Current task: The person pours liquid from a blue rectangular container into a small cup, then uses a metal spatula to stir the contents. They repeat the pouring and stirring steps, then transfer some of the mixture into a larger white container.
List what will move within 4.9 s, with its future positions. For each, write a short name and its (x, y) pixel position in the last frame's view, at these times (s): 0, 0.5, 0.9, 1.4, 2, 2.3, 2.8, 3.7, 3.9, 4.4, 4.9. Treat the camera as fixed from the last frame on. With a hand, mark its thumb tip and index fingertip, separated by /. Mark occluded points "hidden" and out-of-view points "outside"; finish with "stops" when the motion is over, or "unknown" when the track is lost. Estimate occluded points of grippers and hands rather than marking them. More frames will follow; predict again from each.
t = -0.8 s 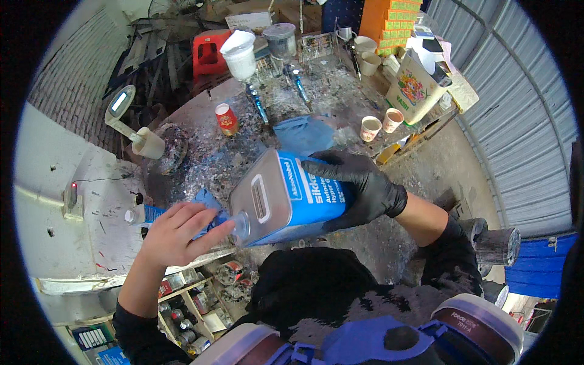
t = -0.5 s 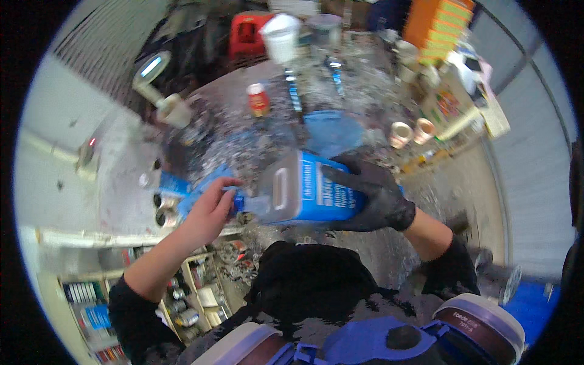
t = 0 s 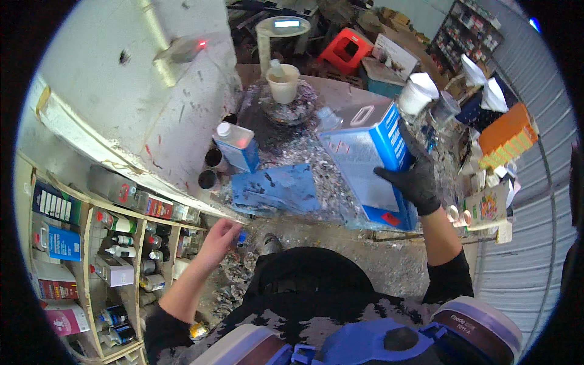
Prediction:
large blue rectangular can: (372, 164) (342, 94) (348, 85) (350, 77) stops
small blue cap: (241, 238) (220, 289) (229, 308) (229, 295) (237, 303) stops
left hand: (239, 227)/(238, 228) (214, 282)/(213, 289) (222, 299)/(222, 304) (224, 290)/(225, 294) (230, 298)/(231, 303) (227, 293)/(228, 298) (227, 295)/(227, 300) (227, 295)/(229, 300) stops
right hand: (380, 170)/(400, 123) (325, 81)/(336, 46) (330, 74)/(331, 41) (331, 70)/(327, 39) (331, 65)/(322, 35) (332, 66)/(324, 36) (333, 66)/(327, 36) (337, 64)/(325, 33) (337, 64)/(325, 33) (332, 65)/(330, 35) (329, 66)/(326, 35)

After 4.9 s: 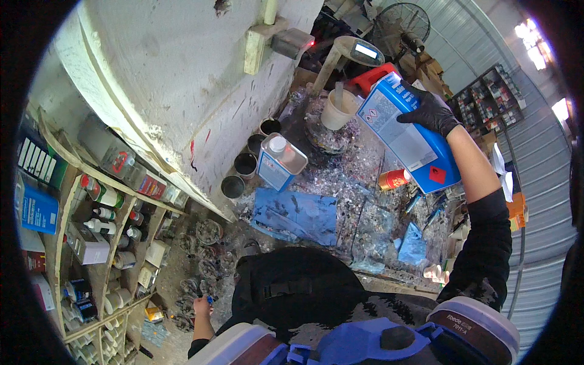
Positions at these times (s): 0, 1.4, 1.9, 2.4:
small blue cap: (210, 299) (210, 292) (213, 290) (217, 289)
left hand: (204, 292)/(206, 297) (205, 286)/(205, 291) (211, 286)/(204, 289) (213, 284)/(212, 290)

